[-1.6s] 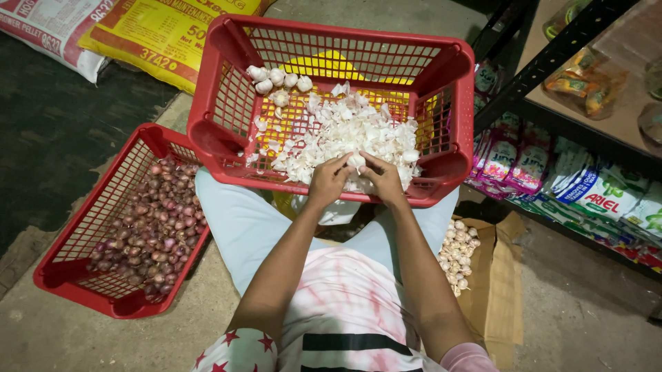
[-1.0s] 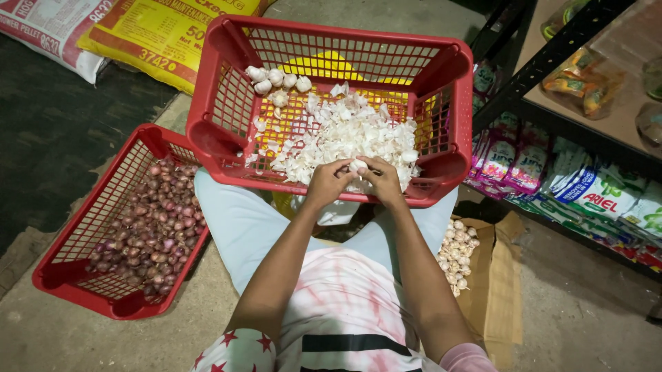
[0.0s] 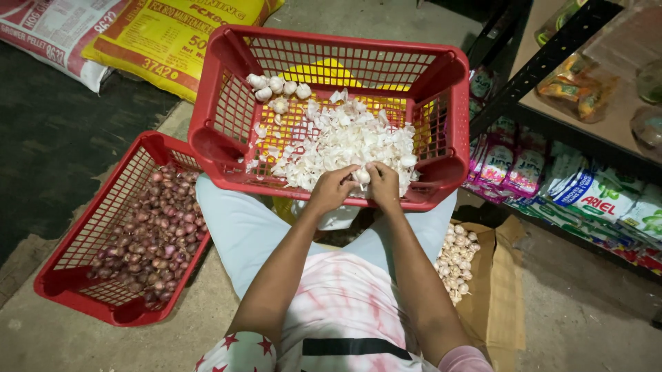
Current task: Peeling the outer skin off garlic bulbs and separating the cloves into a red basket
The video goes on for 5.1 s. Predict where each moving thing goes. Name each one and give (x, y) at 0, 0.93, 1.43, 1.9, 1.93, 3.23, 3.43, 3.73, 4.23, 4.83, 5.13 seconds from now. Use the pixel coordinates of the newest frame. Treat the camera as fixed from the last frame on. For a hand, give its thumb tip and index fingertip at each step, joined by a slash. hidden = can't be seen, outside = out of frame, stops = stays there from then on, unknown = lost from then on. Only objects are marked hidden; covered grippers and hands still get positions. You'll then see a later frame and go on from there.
white garlic bulb: (361, 176) (340, 165) (342, 168) (344, 166) (344, 167) (353, 162) (354, 164) stops
left hand: (357, 186)/(359, 167) (348, 171)/(344, 158) (349, 174)/(344, 161) (349, 174)/(345, 162) (349, 174)/(344, 161) (346, 170)/(351, 153) (347, 173)/(349, 159) (355, 180)/(352, 156) stops
right hand: (368, 163)/(364, 164) (521, 277)/(507, 279) unknown

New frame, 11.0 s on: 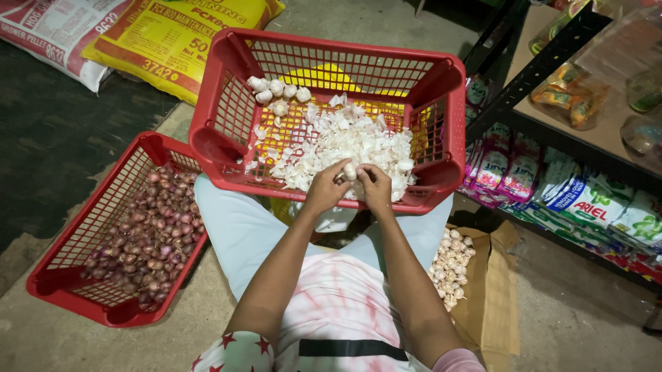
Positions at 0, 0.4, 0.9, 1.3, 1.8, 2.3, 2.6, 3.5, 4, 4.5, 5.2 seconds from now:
left hand: (350, 186)/(351, 160) (355, 186)/(351, 161) (354, 184)/(348, 161) (356, 188)/(351, 164) (355, 187)/(352, 166) (350, 186)/(350, 165) (350, 182)/(349, 166) (350, 182)/(347, 167) (351, 177)/(348, 170) (342, 173)/(344, 171) (343, 172)/(343, 170)

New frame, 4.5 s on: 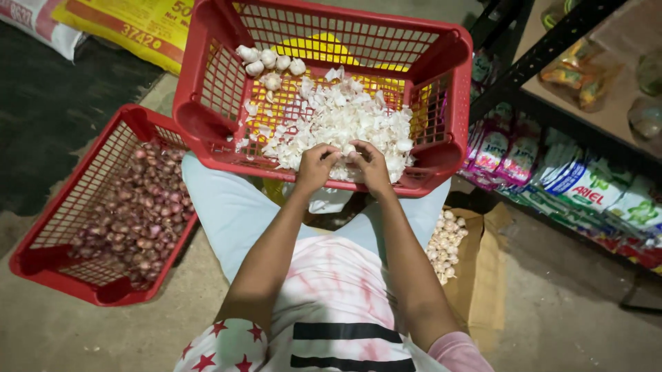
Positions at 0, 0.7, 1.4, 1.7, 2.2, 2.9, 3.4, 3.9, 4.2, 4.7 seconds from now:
left hand: (339, 153)/(341, 152) (340, 152)/(340, 151) (336, 153)/(340, 144) (345, 158)/(344, 143) stops
right hand: (350, 153)/(351, 142) (349, 156)/(351, 142) (358, 157)/(354, 142) (352, 157)/(354, 140) (353, 157)/(355, 145) (358, 151)/(357, 149) (363, 146)/(361, 145) (355, 149)/(355, 144) (354, 152)/(355, 149) (369, 146)/(365, 147)

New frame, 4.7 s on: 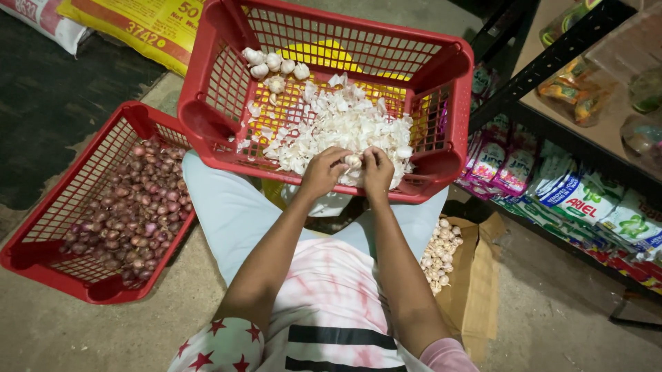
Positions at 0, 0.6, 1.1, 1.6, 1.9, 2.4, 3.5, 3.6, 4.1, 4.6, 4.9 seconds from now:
left hand: (347, 165)/(353, 153) (343, 161)/(349, 147) (345, 168)/(351, 150) (348, 167)/(350, 153) (339, 156)/(340, 146) (345, 164)/(348, 147) (347, 170)/(347, 154) (346, 170)/(347, 155) (348, 174)/(348, 160) (349, 166)/(346, 152) (347, 161)/(344, 148)
right hand: (369, 151)/(365, 151) (360, 153)/(361, 146) (355, 155)/(356, 153) (368, 149)/(361, 156) (364, 155)/(364, 145) (350, 158)/(354, 147) (358, 154)/(358, 152) stops

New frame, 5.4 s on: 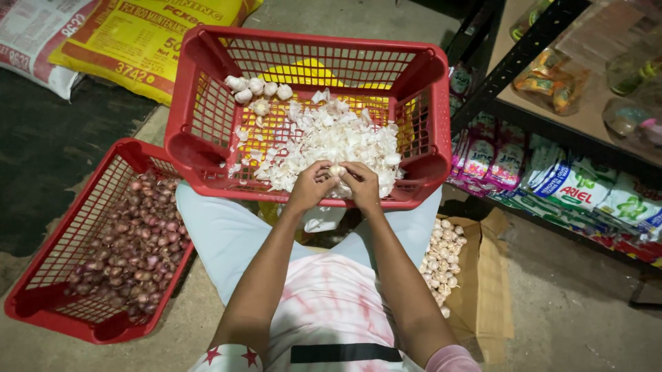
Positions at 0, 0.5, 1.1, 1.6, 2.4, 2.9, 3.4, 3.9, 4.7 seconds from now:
left hand: (338, 180)/(335, 164) (335, 180)/(331, 168) (334, 178)/(329, 164) (334, 180)/(328, 166) (327, 169)/(329, 161) (334, 174)/(334, 162) (332, 175)/(334, 161) (330, 174)/(333, 160) (337, 184)/(338, 162)
right hand: (340, 172)/(340, 162) (343, 170)/(341, 166) (341, 170)/(340, 163) (341, 173)/(341, 171) (344, 167)/(342, 170) (337, 171)/(339, 161) (337, 173)/(341, 161) (340, 170)/(342, 163) (353, 165)/(350, 166)

